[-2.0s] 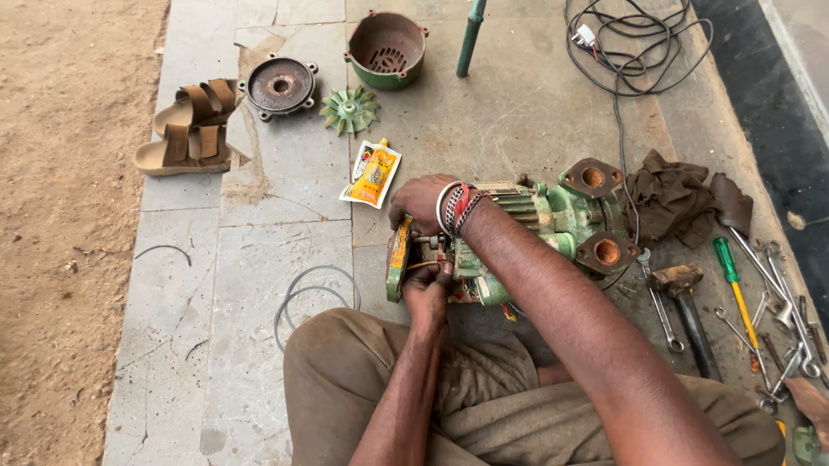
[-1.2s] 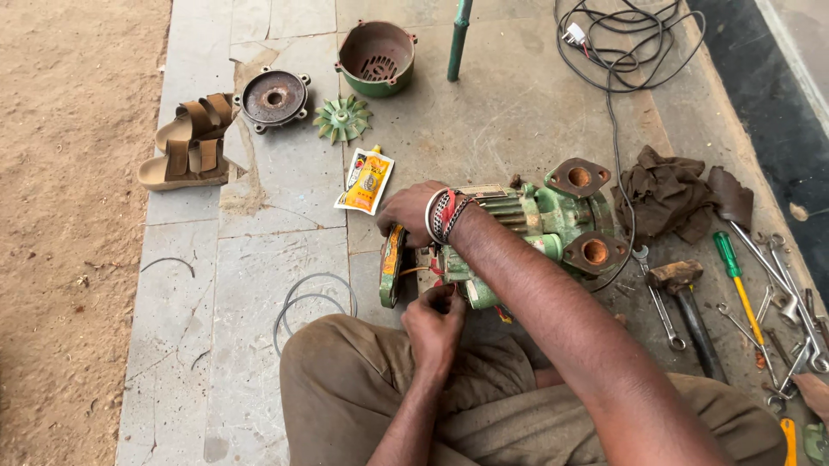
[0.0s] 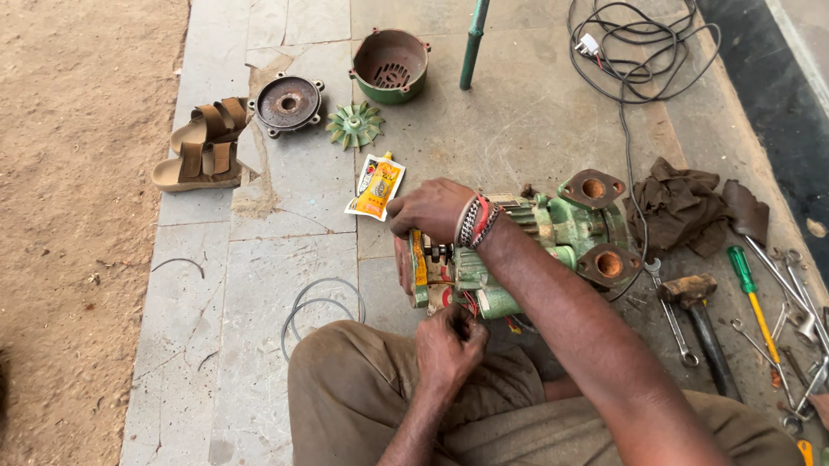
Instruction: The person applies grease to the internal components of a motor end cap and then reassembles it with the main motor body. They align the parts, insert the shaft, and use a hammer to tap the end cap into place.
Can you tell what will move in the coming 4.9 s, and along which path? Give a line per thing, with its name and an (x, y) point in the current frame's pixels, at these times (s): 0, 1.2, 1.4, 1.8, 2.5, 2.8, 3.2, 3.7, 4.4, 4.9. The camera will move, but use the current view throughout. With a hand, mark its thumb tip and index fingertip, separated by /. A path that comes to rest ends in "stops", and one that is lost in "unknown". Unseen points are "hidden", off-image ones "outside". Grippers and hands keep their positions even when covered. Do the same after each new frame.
green and rust-red motor end cap: (414, 265) (420, 275) (422, 278) (424, 277) (426, 281) (426, 280) (416, 276) (404, 279) (419, 258) (438, 252)
red motor wires with ring terminals: (468, 300) (468, 304) (469, 304) (468, 307) (467, 313) (463, 317) (472, 318) stops
left hand: (475, 324)/(468, 324) (468, 327)/(463, 328) (468, 328)/(463, 328) (469, 331)/(463, 327) (462, 344)/(455, 340) (449, 346)/(449, 337) (378, 270)/(385, 267) (376, 249)/(395, 242) (396, 235)/(420, 229) (415, 229)/(430, 228)
right hand: (419, 229)/(406, 233) (381, 266)/(426, 250) (377, 281)/(425, 261) (396, 264)/(420, 247) (407, 264)/(417, 252) (405, 265)/(415, 252) (380, 262)/(402, 250) (357, 269)/(390, 253) (404, 209)/(404, 204) (436, 226)/(427, 208)

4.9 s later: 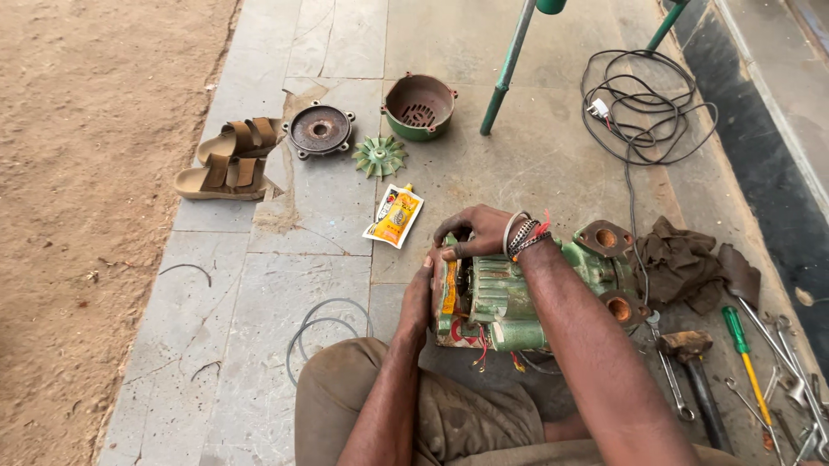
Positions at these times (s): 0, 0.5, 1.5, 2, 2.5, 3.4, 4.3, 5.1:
green and rust-red motor end cap: (446, 285) (435, 284) (412, 285) (422, 289) (420, 291) (441, 287) (436, 288) (409, 291)
left hand: (426, 261)/(438, 262) (414, 263)/(431, 271) (391, 272)/(407, 275) (402, 269)/(425, 290) (400, 274)/(417, 274) (423, 270)/(445, 283) (418, 268)/(439, 292) (393, 278)/(415, 284)
right hand: (448, 260)/(440, 242) (429, 248)/(431, 240) (402, 236)/(408, 233) (417, 240)/(424, 237) (416, 243)/(417, 236) (511, 314)/(518, 336) (474, 365)/(464, 364) (455, 382)/(456, 376)

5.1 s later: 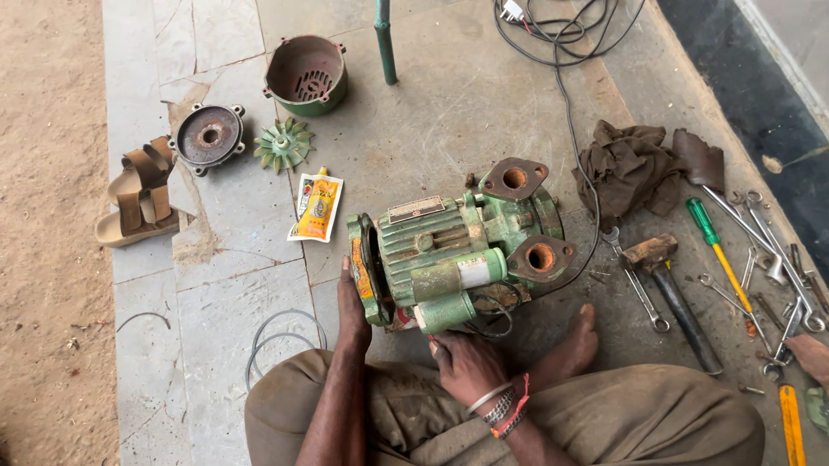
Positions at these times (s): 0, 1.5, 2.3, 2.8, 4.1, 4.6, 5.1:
green and rust-red motor end cap: (367, 271) (380, 266) (363, 282) (377, 278) (349, 332) (343, 340) (390, 291)
left hand: (344, 264)/(373, 260) (358, 266)/(373, 235) (343, 282)/(370, 271) (355, 278)/(371, 250) (317, 322)/(355, 306) (317, 334)/(350, 316) (360, 283)/(379, 265)
right hand: (434, 348)/(436, 340) (647, 268)/(693, 235) (648, 285)/(695, 251) (657, 283)/(711, 247) unknown

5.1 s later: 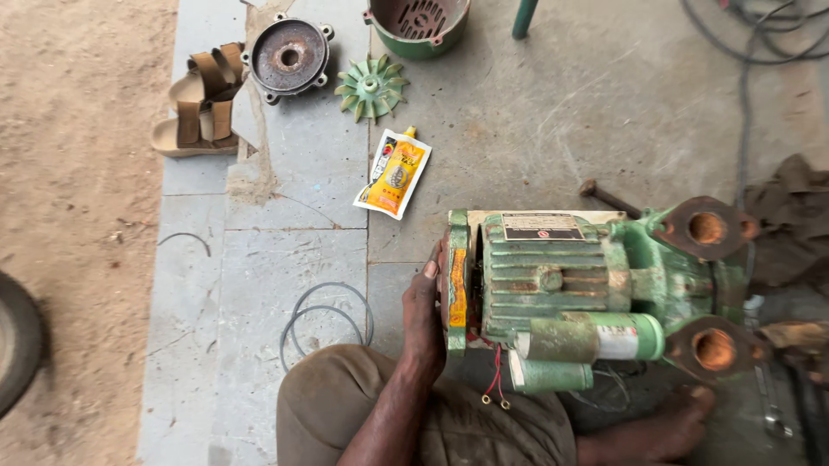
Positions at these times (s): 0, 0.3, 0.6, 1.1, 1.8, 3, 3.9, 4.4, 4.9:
green and rust-red motor end cap: (456, 281) (464, 274) (459, 272) (442, 268) (414, 257) (541, 247) (537, 247) (539, 246) (546, 252)
hammer with dark handle: (800, 352) (800, 352) (800, 352) (818, 379) outside (341, 212) (346, 190) (365, 205) (347, 250)
left hand: (427, 267)/(447, 247) (436, 256)/(458, 244) (430, 256)/(449, 238) (418, 255)/(447, 250) (392, 262)/(410, 271) (548, 264)/(491, 246) (548, 267)/(489, 247) (551, 265)/(485, 249) (555, 265)/(469, 257)
right hand: (775, 360)/(810, 350) (779, 361)/(809, 350) (771, 361)/(811, 350) (765, 364)/(799, 341) (828, 331)/outside (484, 210)/(419, 207) (466, 187)/(424, 181) (458, 193)/(427, 191) (473, 229)/(428, 228)

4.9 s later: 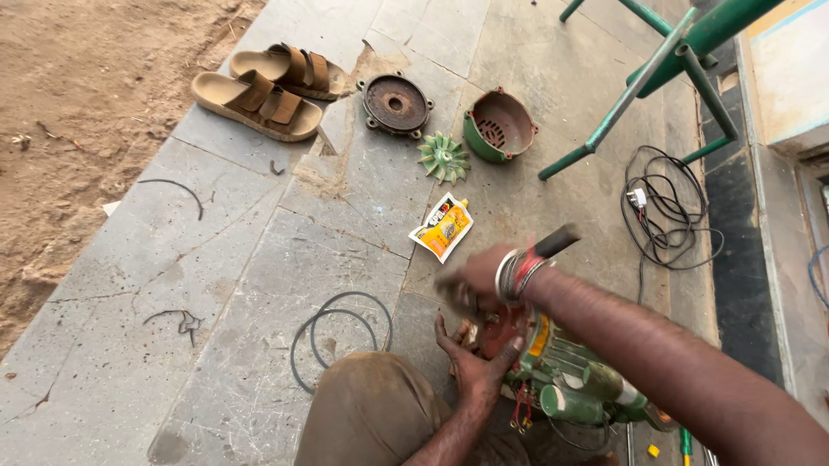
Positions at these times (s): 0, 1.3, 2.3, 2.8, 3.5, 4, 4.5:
hammer with dark handle: (496, 274) (537, 275) (505, 257) (499, 257) (511, 249) (533, 261) (524, 263)
left hand: (519, 343)/(439, 318) (525, 338)/(445, 311) (528, 340)/(448, 312) (529, 344)/(452, 314) (528, 346)/(454, 314) (531, 345)/(458, 313) (530, 343)/(466, 310)
right hand: (474, 295)/(431, 281) (512, 297)/(460, 267) (491, 277)/(444, 267) (488, 281)/(438, 263) (494, 277)/(450, 253) (512, 285)/(463, 264) (510, 287)/(460, 252)

